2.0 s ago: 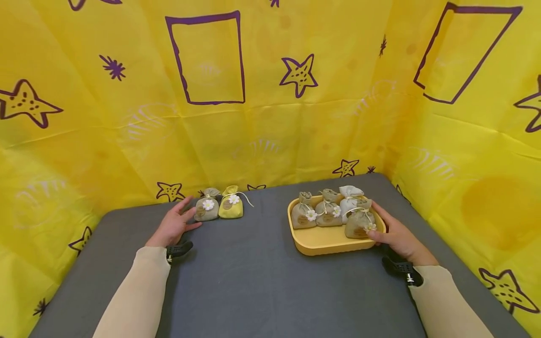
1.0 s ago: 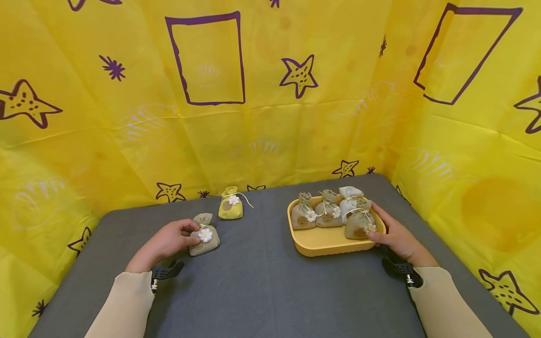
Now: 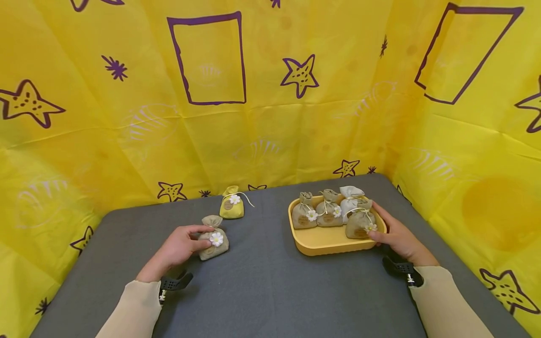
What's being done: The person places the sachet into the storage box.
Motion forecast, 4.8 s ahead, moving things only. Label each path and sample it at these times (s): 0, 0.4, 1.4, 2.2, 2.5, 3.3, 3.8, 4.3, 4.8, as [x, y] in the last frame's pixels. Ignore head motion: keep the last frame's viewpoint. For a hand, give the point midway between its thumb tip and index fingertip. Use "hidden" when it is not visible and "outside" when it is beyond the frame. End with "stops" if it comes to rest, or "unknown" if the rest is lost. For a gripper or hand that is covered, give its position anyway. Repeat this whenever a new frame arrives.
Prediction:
beige sachet with white flower: [214, 239] [202, 235] [278, 208] [334, 229] stops
left hand: [208, 239] [196, 231] [273, 209] [331, 229] [338, 233] [344, 229] [321, 226] [255, 236] [198, 222]

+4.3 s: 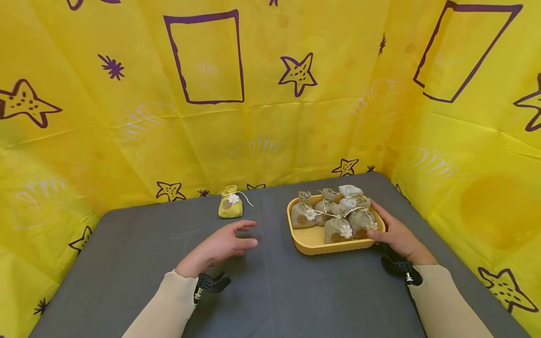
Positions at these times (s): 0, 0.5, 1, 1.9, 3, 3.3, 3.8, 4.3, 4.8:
yellow sachet with white flower: [230, 204] [230, 204] [230, 204] [236, 214] [242, 238] [241, 237] [241, 228] [265, 215] [299, 211]
left hand: [254, 235] [197, 222] [214, 204] [229, 217] [240, 239] [237, 240] [237, 227] [261, 217] [296, 213]

